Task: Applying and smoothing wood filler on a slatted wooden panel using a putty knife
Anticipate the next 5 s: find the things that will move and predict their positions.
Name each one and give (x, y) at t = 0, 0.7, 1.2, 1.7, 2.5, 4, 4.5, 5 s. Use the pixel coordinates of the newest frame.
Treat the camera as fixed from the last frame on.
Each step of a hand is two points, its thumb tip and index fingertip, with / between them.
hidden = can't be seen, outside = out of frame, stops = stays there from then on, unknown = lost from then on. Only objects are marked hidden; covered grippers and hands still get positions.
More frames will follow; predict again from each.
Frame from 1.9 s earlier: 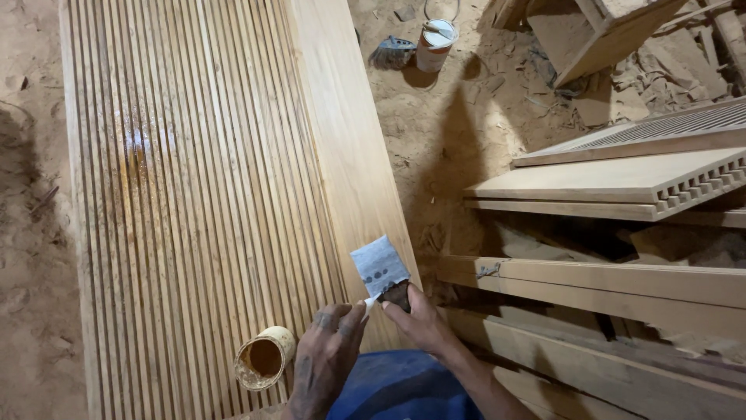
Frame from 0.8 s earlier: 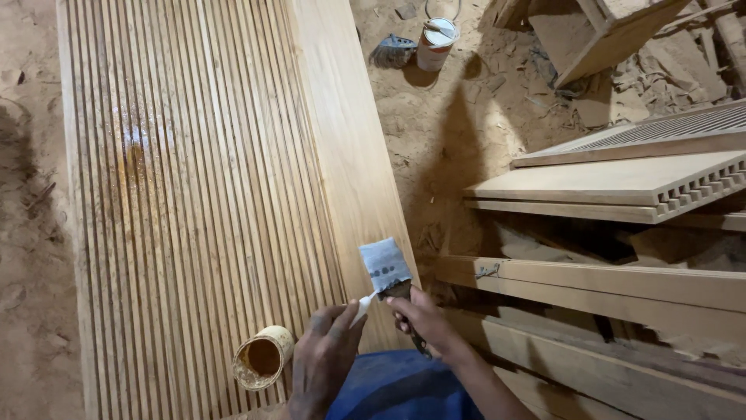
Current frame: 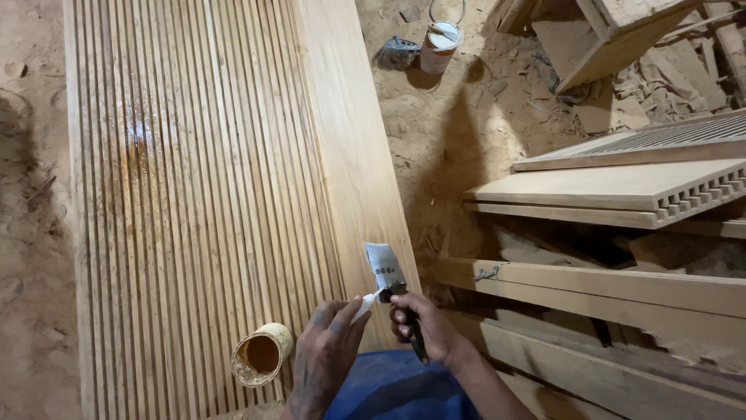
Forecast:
small white glue bottle: (364, 306) (365, 302) (356, 300) (356, 305) (345, 306) (371, 310) (370, 306) (370, 303)
left hand: (367, 317)/(360, 299) (367, 315)/(361, 296) (364, 312)/(352, 295) (378, 297)/(364, 304) (371, 295)/(357, 306) (377, 318)/(366, 297) stops
right hand: (393, 298)/(397, 305) (399, 296)/(377, 300) (401, 295)/(398, 301) (394, 293)/(398, 302) (385, 295)/(388, 304) stops

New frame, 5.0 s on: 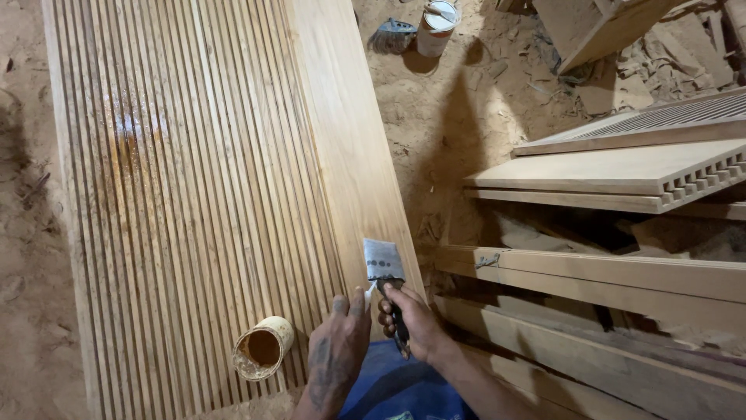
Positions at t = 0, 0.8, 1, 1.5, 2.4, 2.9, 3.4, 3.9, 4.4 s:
left hand: (369, 311)/(360, 289) (373, 309)/(361, 286) (373, 309)/(359, 287) (369, 303)/(362, 304) (376, 294)/(368, 295) (376, 299)/(372, 284) (375, 296)/(377, 290) (361, 299)/(354, 285) (370, 301)/(362, 282)
right hand: (384, 285)/(388, 295) (386, 284)/(391, 297) (386, 284)/(390, 297) (389, 283)/(389, 293) (386, 283)/(382, 294) (386, 281)/(381, 291) (384, 288)/(375, 285) (390, 283)/(378, 290) (393, 283)/(385, 289)

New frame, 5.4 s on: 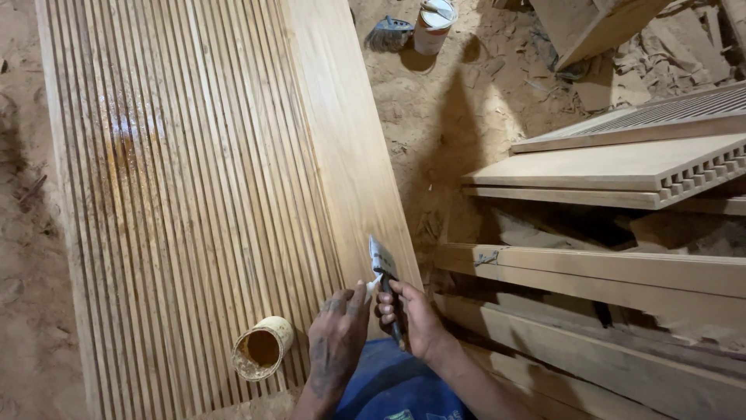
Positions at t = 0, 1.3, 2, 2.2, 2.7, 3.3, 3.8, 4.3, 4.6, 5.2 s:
left hand: (364, 304)/(362, 283) (368, 302)/(362, 283) (370, 301)/(366, 283) (372, 303)/(370, 284) (374, 302)/(366, 283) (378, 303)/(368, 283) (367, 290)/(361, 276) (376, 294)/(367, 279) (375, 300)/(374, 284) (376, 301)/(379, 290)
right hand: (389, 282)/(382, 288) (389, 282)/(381, 288) (387, 283)/(383, 291) (384, 282)/(387, 294) (386, 281)/(389, 293) (388, 285)/(393, 296) (394, 287)/(384, 289) (391, 288)/(388, 291) (391, 290)/(388, 296) (388, 291)/(389, 301)

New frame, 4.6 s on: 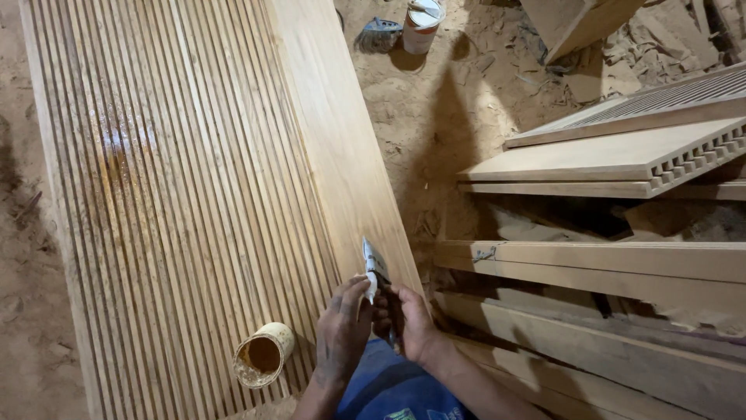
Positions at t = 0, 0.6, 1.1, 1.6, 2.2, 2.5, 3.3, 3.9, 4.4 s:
small white glue bottle: (371, 287) (373, 291) (371, 288) (360, 287) (350, 294) (350, 293) (351, 295) (343, 292) (357, 296)
left hand: (368, 299)/(366, 284) (369, 301)/(371, 290) (370, 303)/(367, 289) (365, 291)/(354, 284) (355, 301)/(343, 285) (355, 299)/(344, 283) (356, 300)/(348, 285) (351, 301)/(339, 283) (359, 304)/(351, 287)
right hand: (385, 288)/(382, 294) (382, 290)/(384, 299) (384, 288)/(378, 295) (383, 288)/(381, 299) (386, 289)/(384, 296) (388, 292)/(386, 301) (383, 293)/(380, 303) (383, 287)/(364, 289) (385, 285)/(384, 300)

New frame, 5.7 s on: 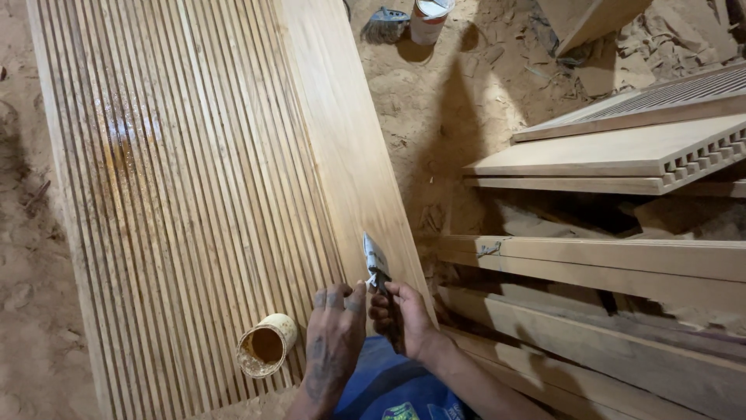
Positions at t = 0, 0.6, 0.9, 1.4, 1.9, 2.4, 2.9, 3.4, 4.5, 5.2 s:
black-handled brush-like tool with a flat grey-wrapped head: (378, 273) (378, 272) (379, 273) (379, 275) (380, 275) (381, 275) (381, 276) (380, 275) (379, 275) (379, 254)
small white glue bottle: (368, 283) (367, 283) (366, 284) (366, 283) (367, 285) (352, 286) (364, 287) (367, 288) (360, 289) (329, 287)
left hand: (358, 301)/(359, 280) (363, 298)/(358, 278) (361, 298)/(359, 281) (361, 296)/(359, 282) (360, 299)/(360, 282) (361, 291)/(350, 270) (371, 293)/(361, 280) (372, 300)/(364, 282) (370, 295)/(355, 280) (354, 271)/(349, 284)
right hand: (385, 284)/(375, 292) (385, 283)/(387, 300) (385, 283)/(378, 297) (386, 285)/(374, 291) (387, 284)/(369, 289) (387, 285)/(371, 290) (384, 285)/(380, 293) (383, 286)/(380, 296) (380, 282)/(378, 296) (381, 278)/(403, 246)

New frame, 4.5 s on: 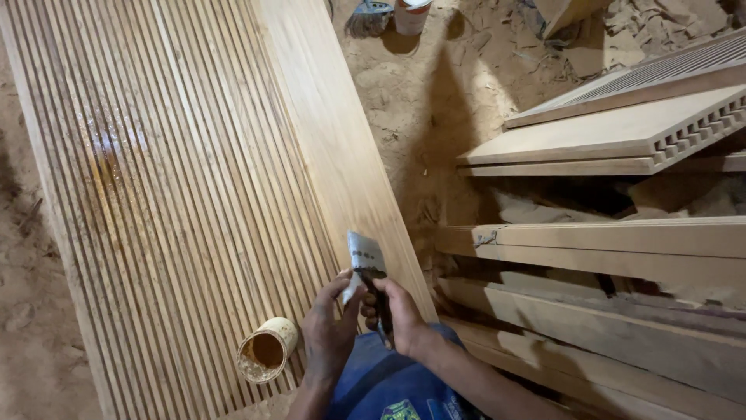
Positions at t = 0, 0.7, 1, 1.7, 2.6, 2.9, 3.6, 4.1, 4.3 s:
black-handled brush-like tool with a flat grey-wrapped head: (371, 273) (370, 252) (368, 255) (369, 264) (369, 262) (380, 261) stops
small white glue bottle: (351, 288) (320, 288) (322, 282) (329, 281) (339, 279) (357, 282) (363, 280) stops
left hand: (361, 294)/(346, 280) (345, 271)/(340, 284) (346, 262)/(333, 281) (354, 270)/(341, 281) (362, 274)/(348, 281) (363, 291)/(351, 269) stops
right hand: (373, 280)/(371, 294) (373, 276)/(393, 243) (371, 281)/(387, 247) (373, 272)/(373, 282) (375, 264)/(380, 290) (382, 262)/(385, 284) stops

